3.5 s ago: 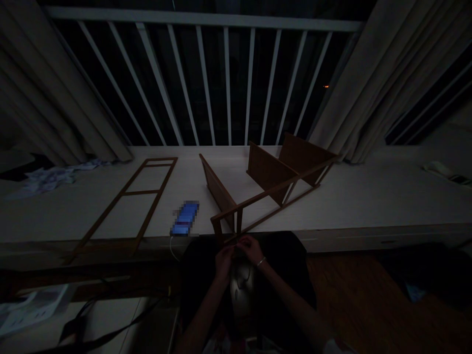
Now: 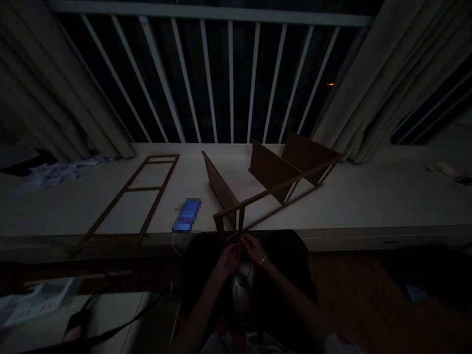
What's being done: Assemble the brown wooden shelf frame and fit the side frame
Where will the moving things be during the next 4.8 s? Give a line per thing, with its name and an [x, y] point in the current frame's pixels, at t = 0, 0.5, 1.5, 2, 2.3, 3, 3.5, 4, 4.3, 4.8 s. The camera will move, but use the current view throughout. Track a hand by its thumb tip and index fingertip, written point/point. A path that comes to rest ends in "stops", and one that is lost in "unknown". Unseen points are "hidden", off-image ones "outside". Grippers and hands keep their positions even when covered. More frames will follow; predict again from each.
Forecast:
left hand: [237, 246]/[239, 246] [240, 242]/[240, 243] [238, 246]/[239, 247] [235, 243]/[239, 247] [237, 245]/[240, 250] [227, 207]/[227, 207] [244, 206]/[243, 204] [244, 206]/[241, 207] [242, 210]/[242, 207] [242, 209]/[243, 207]

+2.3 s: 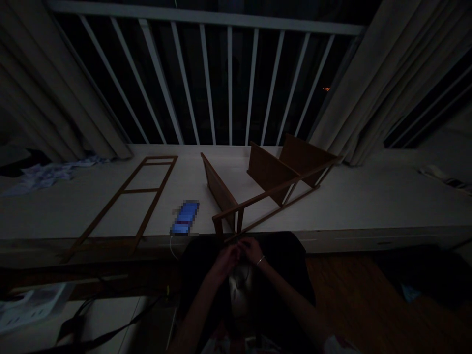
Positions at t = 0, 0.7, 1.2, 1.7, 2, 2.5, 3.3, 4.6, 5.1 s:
left hand: [236, 246]/[239, 251] [227, 208]/[227, 208] [244, 208]/[242, 206] [243, 207]/[241, 208] [242, 211]/[241, 208] stops

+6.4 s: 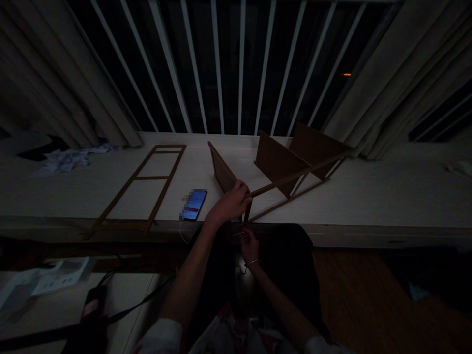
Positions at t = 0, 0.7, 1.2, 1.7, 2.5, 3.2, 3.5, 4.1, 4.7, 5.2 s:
small metal hex key: [240, 233] [249, 226] [248, 226] [249, 228] [243, 233] hidden hidden [248, 227] stops
right hand: [242, 236]/[243, 230] [251, 227]/[252, 225] [249, 229]/[251, 228] [250, 232]/[250, 227] [246, 231]/[244, 235] unknown

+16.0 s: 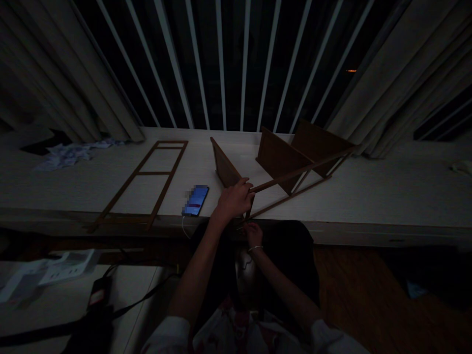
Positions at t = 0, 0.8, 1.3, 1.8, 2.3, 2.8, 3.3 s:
right hand: [245, 223]/[247, 225] [251, 223]/[249, 221] [253, 223]/[255, 221] [247, 227]/[246, 224] [246, 225]/[244, 226] [246, 224]/[243, 226] [248, 225]/[247, 227]

